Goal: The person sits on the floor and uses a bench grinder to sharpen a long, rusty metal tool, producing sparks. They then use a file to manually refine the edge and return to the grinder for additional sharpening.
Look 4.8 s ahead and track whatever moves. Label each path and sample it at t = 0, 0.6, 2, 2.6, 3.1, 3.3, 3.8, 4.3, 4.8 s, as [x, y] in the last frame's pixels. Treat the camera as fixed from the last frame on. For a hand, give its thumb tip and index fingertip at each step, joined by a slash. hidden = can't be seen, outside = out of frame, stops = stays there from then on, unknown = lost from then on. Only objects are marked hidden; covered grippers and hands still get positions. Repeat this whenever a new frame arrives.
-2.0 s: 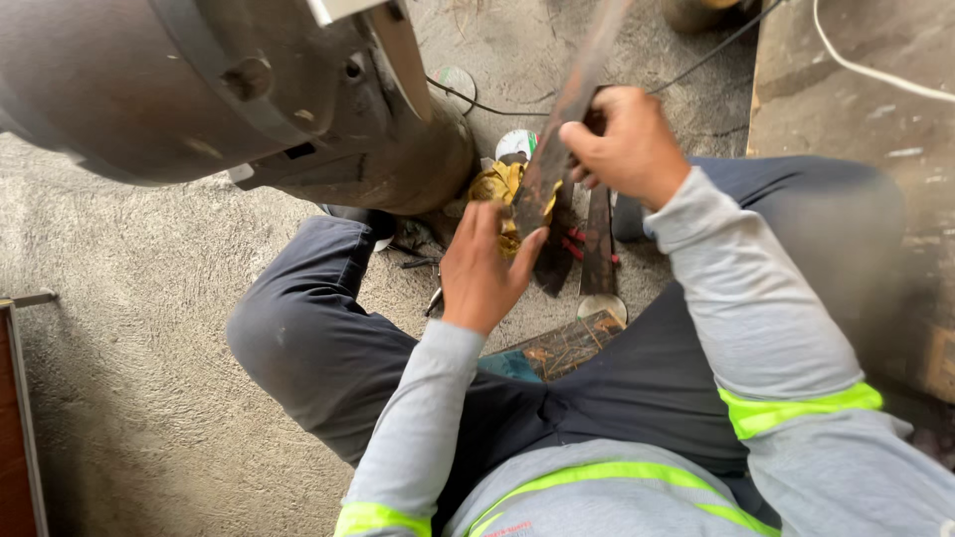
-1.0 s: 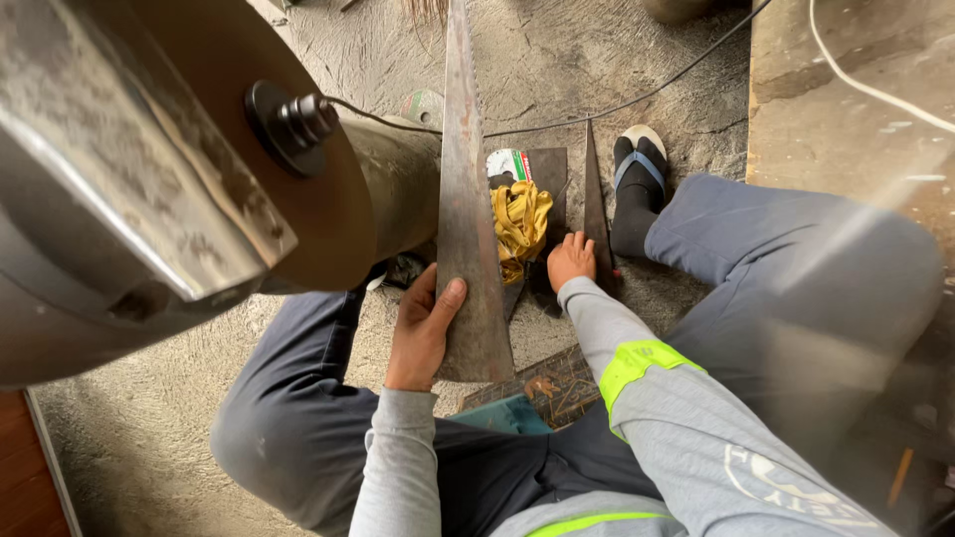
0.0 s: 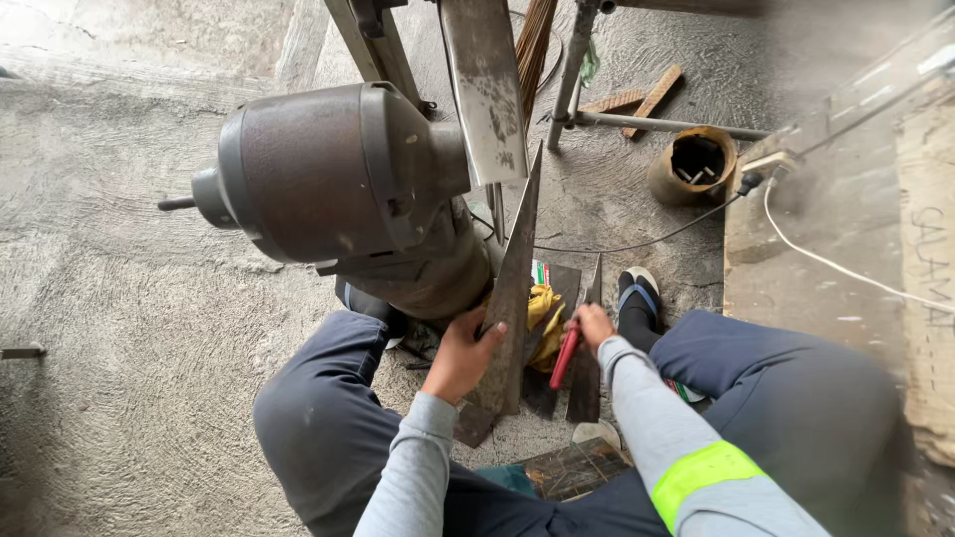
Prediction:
long tapered rusty saw blade: [513, 295] [490, 188] [505, 187] [523, 180] [507, 185] [506, 187] [512, 188] [512, 193] [496, 184]
red-handled pliers: [569, 346] [567, 294] [537, 307] [583, 297] [584, 309] [581, 304] [591, 301] [590, 309] [587, 308]
left hand: [502, 325]/[496, 318] [467, 233]/[473, 229] [480, 231]/[485, 213] [491, 232]/[480, 221] [476, 233]/[479, 226] [479, 229]/[483, 220] [487, 234]/[485, 230] [487, 235]/[494, 226] [476, 221]/[473, 219]
right hand: [568, 305]/[565, 310] [572, 301]/[594, 304] [584, 297]/[593, 289] [591, 298]/[603, 295] [577, 304]/[602, 299] [589, 304]/[601, 292] [586, 307]/[605, 300] [589, 307]/[601, 295] [574, 307]/[593, 298]

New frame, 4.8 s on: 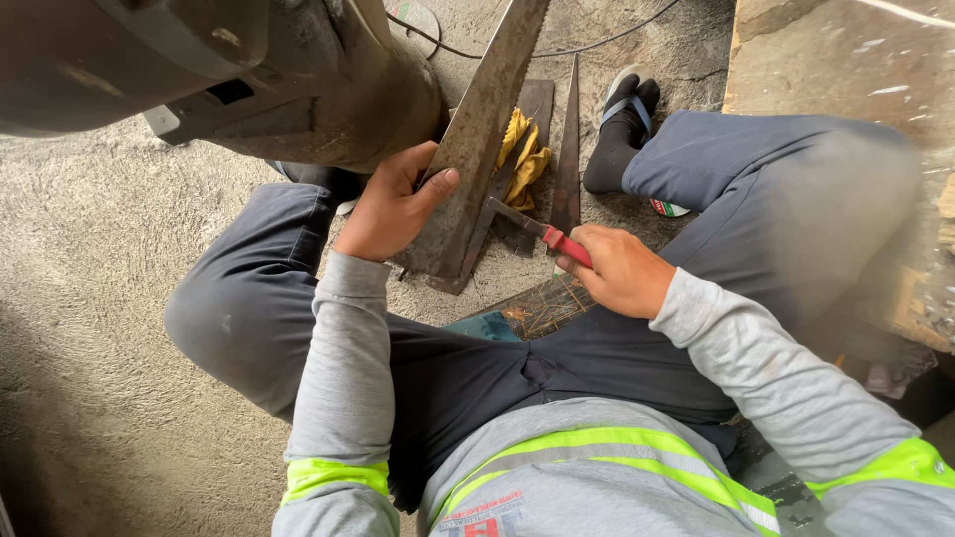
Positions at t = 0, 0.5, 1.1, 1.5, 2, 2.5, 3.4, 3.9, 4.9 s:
long tapered rusty saw blade: [476, 133] [483, 136] [506, 137] [478, 131] [475, 133] [481, 133] [478, 135] [462, 134] [492, 138]
left hand: [456, 174]/[453, 173] [462, 179]/[458, 188] [487, 182]/[480, 159] [457, 176]/[460, 175] [457, 175]/[447, 177] [464, 178]/[460, 179] [457, 179]/[444, 185] [441, 170]/[449, 168] [473, 189]/[470, 176]
right hand: [562, 265]/[582, 255] [558, 268]/[574, 255] [574, 261]/[585, 249] [553, 266]/[575, 258] [552, 265]/[576, 259] [561, 266]/[572, 255] [553, 266]/[571, 257] [548, 268]/[569, 260] [552, 272]/[558, 253]

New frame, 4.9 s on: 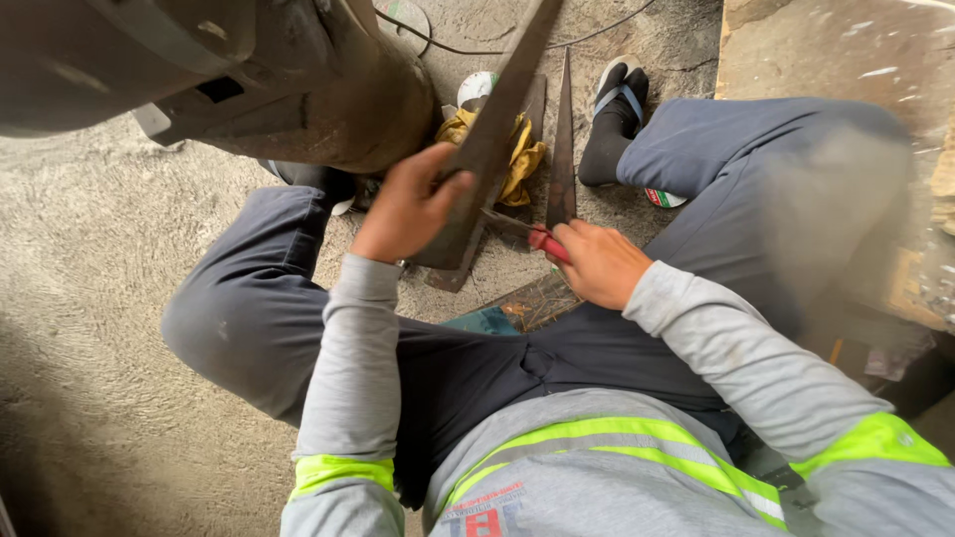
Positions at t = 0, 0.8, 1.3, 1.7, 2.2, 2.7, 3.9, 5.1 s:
long tapered rusty saw blade: [491, 128] [468, 128] [483, 126] [484, 127] [474, 124] [509, 119] [505, 122] [465, 121]
red-handled pliers: [540, 239] [539, 238] [541, 240] [550, 221] [544, 234] [550, 223] [545, 237] [539, 240]
left hand: [472, 180]/[469, 168] [446, 169]/[452, 167] [462, 172]/[449, 163] [464, 179]/[461, 179] [453, 172]/[457, 170] [481, 171]/[474, 157] [489, 173]/[490, 154] [449, 159]/[458, 157]
right hand: [553, 263]/[559, 244] [544, 262]/[566, 252] [565, 262]/[565, 249] [559, 246]/[577, 240] [555, 259]/[570, 251] [572, 250]/[582, 238] [571, 261]/[576, 245] [554, 265]/[566, 255]

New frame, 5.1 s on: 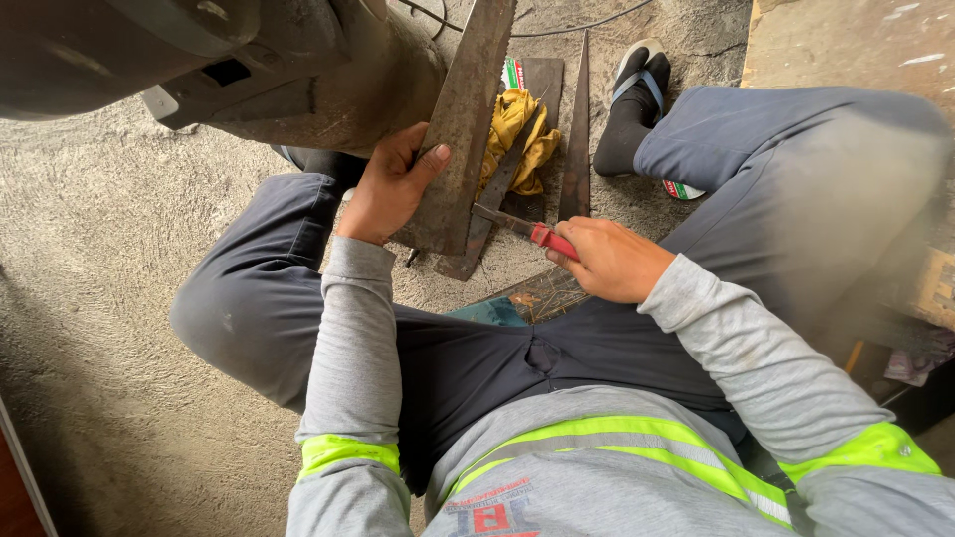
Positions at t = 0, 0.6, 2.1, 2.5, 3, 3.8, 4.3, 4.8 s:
long tapered rusty saw blade: [463, 113] [456, 109] [501, 122] [520, 121] [478, 126] [477, 127] [482, 125] [459, 118]
red-handled pliers: [540, 234] [547, 199] [590, 188] [560, 205] [563, 193] [564, 196] [564, 196] [551, 207]
left hand: [447, 153]/[456, 150] [441, 140]/[452, 131] [469, 175]/[480, 167] [479, 186]/[471, 166] [452, 190]/[459, 167] [453, 191]/[459, 166] [455, 187]/[451, 155] [450, 175]/[440, 148]
right hand: [556, 260]/[568, 249] [560, 234]/[554, 217] [591, 213]/[597, 191] [585, 228]/[587, 209] [569, 224]/[581, 207] [571, 224]/[583, 208] [571, 224]/[585, 207] [572, 232]/[577, 211]

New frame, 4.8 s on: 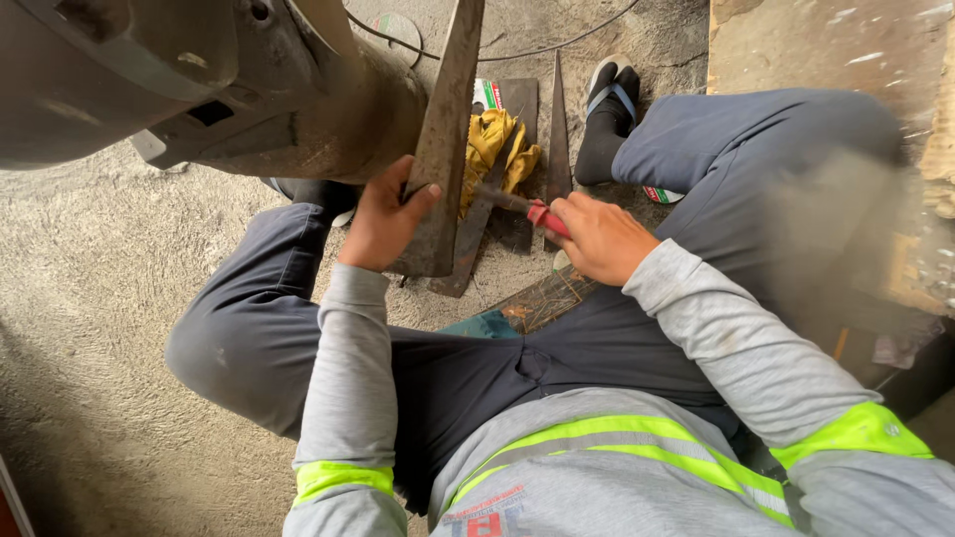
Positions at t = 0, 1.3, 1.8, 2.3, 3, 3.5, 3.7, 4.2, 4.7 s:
long tapered rusty saw blade: [443, 131] [456, 134] [457, 135] [453, 133] [471, 136] [465, 131] [464, 131] [463, 134] [456, 132]
red-handled pliers: [537, 213] [541, 208] [543, 208] [536, 217] [534, 216] [610, 119] [523, 226] [546, 209] [541, 227]
left hand: [436, 187]/[426, 161] [438, 197]/[443, 174] [438, 197]/[444, 178] [442, 196]/[434, 185] [451, 204]/[450, 182] [448, 177]/[460, 161] [451, 174]/[463, 162] [445, 184]/[455, 169] [444, 175]/[452, 164]
right hand: [559, 237]/[563, 216] [551, 237]/[565, 223] [549, 234]/[569, 222] [556, 241]/[563, 227] [558, 244]/[565, 221] [579, 158]/[588, 146] [539, 233]/[539, 222] [556, 241]/[567, 230] [553, 252]/[566, 241]

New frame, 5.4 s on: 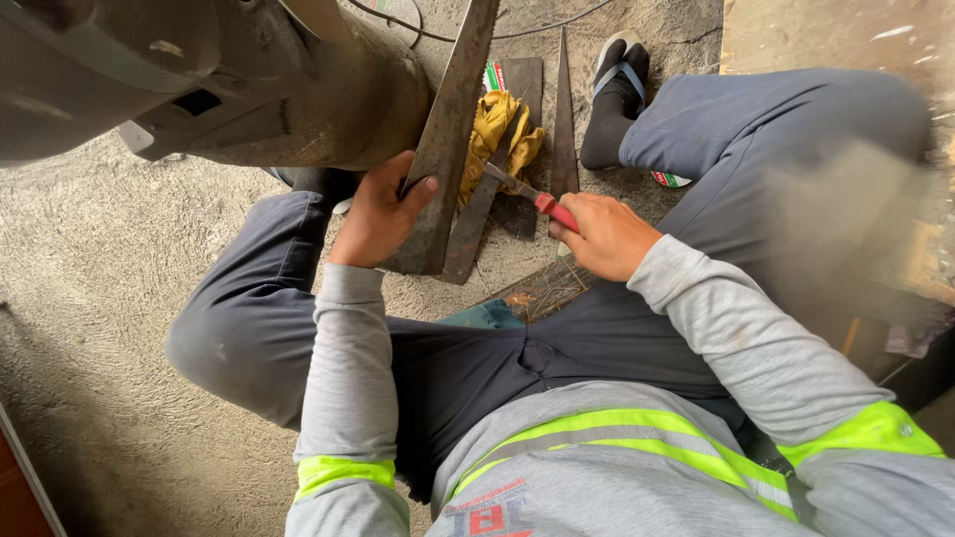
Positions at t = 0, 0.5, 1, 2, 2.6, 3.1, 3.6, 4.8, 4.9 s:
long tapered rusty saw blade: [446, 127] [457, 132] [467, 131] [427, 119] [427, 114] [479, 175] [472, 181] [469, 190] [467, 196]
red-handled pliers: [545, 201] [541, 213] [543, 216] [524, 249] [535, 277] [595, 176] [591, 201] [571, 215] [563, 211]
left hand: [433, 184]/[431, 176] [434, 190]/[434, 169] [444, 195]/[440, 187] [424, 155]/[424, 160] [418, 154]/[426, 133] [467, 270]/[480, 212] [469, 203]/[463, 187] [456, 255]/[444, 234] [458, 243]/[444, 231]
right hand: [556, 232]/[571, 220] [552, 242]/[568, 230] [559, 245]/[566, 226] [534, 275]/[552, 263] [562, 279]/[535, 271] [594, 197]/[610, 191] [592, 226]/[606, 222] [587, 235]/[584, 208] [586, 237]/[581, 207]

